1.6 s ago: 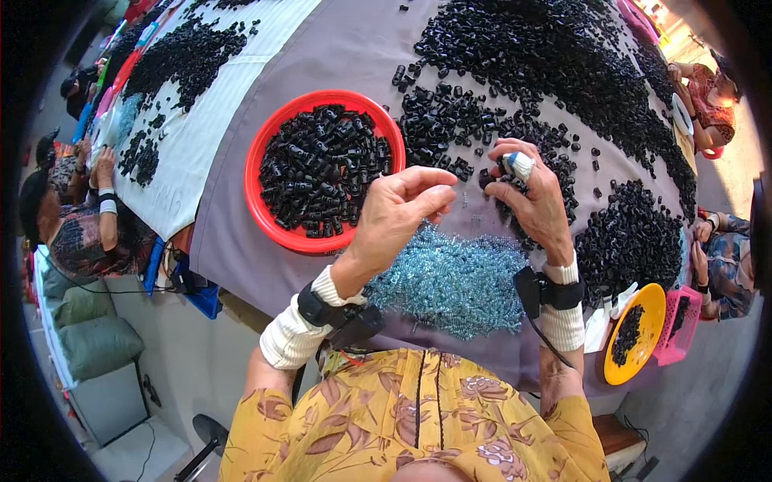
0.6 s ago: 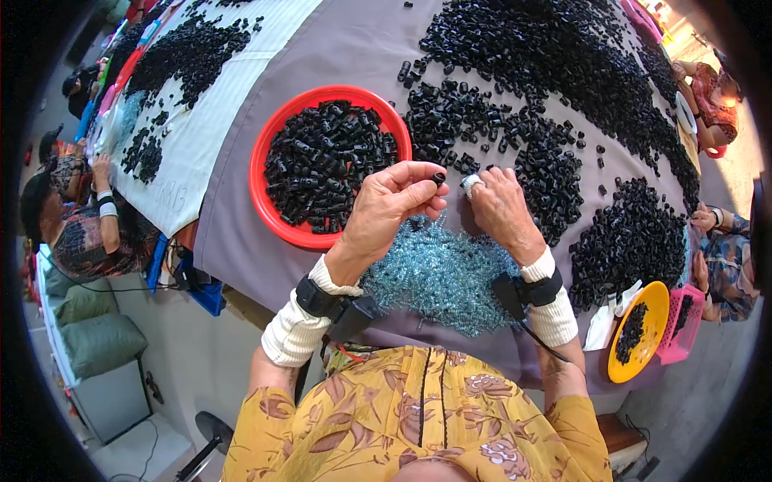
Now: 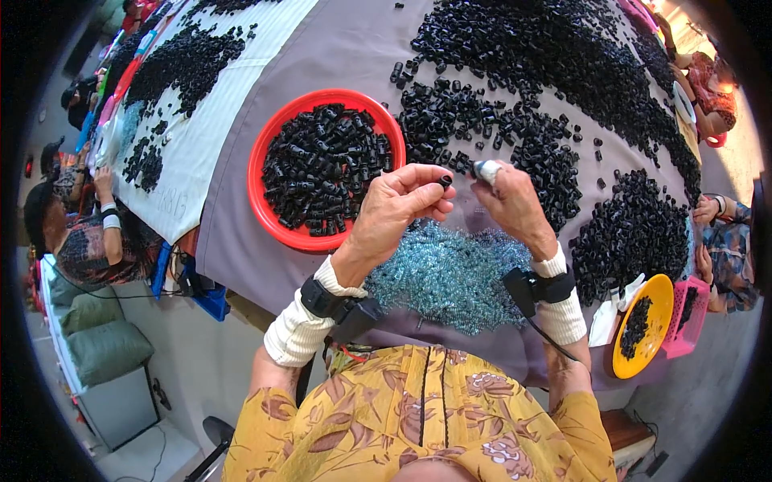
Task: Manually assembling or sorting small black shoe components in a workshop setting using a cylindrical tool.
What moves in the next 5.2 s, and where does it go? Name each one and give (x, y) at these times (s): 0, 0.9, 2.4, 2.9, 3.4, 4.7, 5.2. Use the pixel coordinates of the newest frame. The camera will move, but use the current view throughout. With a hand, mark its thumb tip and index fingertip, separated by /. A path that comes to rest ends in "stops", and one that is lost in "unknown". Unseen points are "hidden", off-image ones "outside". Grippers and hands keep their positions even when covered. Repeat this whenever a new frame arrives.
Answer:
small black plastic cap: (445, 182) (484, 185) (459, 176) (427, 171) (458, 173) (463, 175) (468, 178)
black cylindrical piece: (478, 167) (505, 156) (514, 148) (497, 159) (479, 171) (481, 173) (486, 169)
left hand: (436, 187)/(446, 174) (475, 188)/(487, 178) (453, 182)/(463, 169) (420, 176)/(430, 167) (455, 181)/(463, 169) (462, 184)/(464, 169) (462, 186)/(469, 171)
right hand: (475, 185)/(480, 180) (491, 172)/(487, 164) (499, 172)/(501, 150) (494, 183)/(492, 179) (471, 187)/(479, 177) (478, 195)/(493, 190) (483, 183)/(493, 183)

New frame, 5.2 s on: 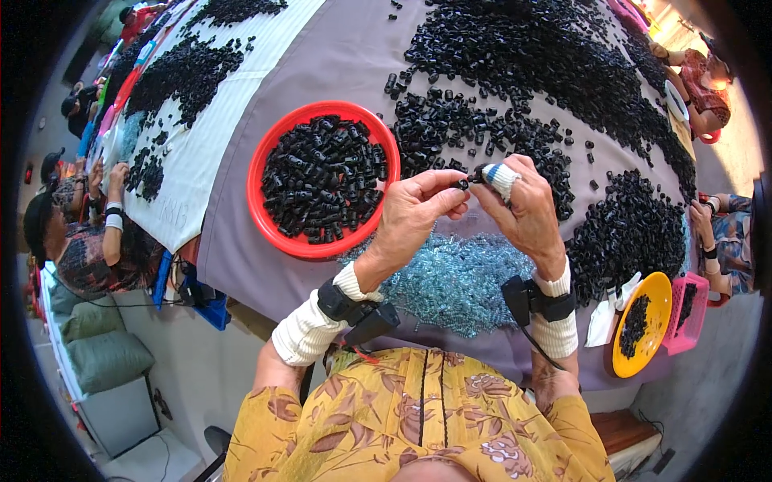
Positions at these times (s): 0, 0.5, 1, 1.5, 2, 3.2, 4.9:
black cylindrical piece: (479, 175) (472, 179) (467, 184) (465, 187) (468, 176) (472, 180) (482, 169)
left hand: (457, 191)/(463, 177) (452, 193)/(459, 179) (448, 199)/(455, 185) (446, 201)/(455, 186) (450, 195)/(457, 184) (444, 176)/(458, 194) (468, 175)/(477, 180)
right hand: (477, 188)/(486, 188) (471, 195)/(479, 192) (477, 201)/(476, 194) (472, 207)/(469, 198) (465, 195)/(476, 191) (455, 203)/(478, 194) (484, 192)/(498, 181)

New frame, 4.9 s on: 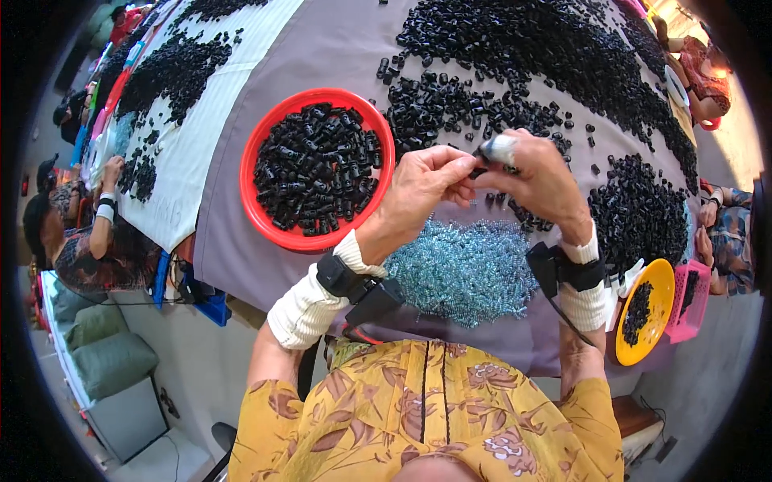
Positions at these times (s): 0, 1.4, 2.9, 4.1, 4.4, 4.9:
small black plastic cap: (475, 172) (425, 170) (434, 170) (461, 178) (460, 177) (446, 170)
black cylindrical piece: (481, 154) (487, 142) hidden (483, 161) (471, 172) (501, 166)
left hand: (466, 161)/(476, 166) (409, 167)/(425, 161) (421, 168)/(429, 161) (449, 180)/(459, 172) (450, 182)/(459, 172) unknown
right hand: (483, 178)/(498, 167) (487, 164)/(494, 157) (475, 200)/(478, 194) (466, 182)/(471, 173) (471, 190)/(479, 180) (507, 180)/(514, 176)

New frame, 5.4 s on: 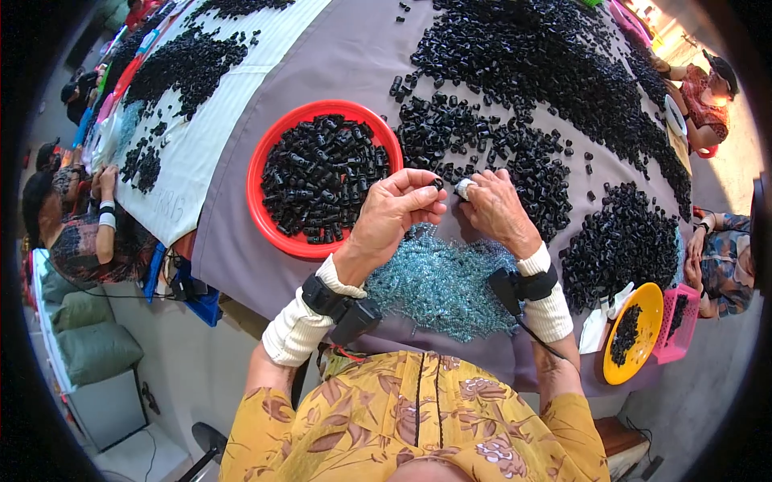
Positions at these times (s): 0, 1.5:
small black plastic cap: (438, 183) (463, 189)
left hand: (427, 188)/(434, 178) (461, 193)/(461, 180)
right hand: (467, 202)/(470, 198) (477, 202)/(488, 200)

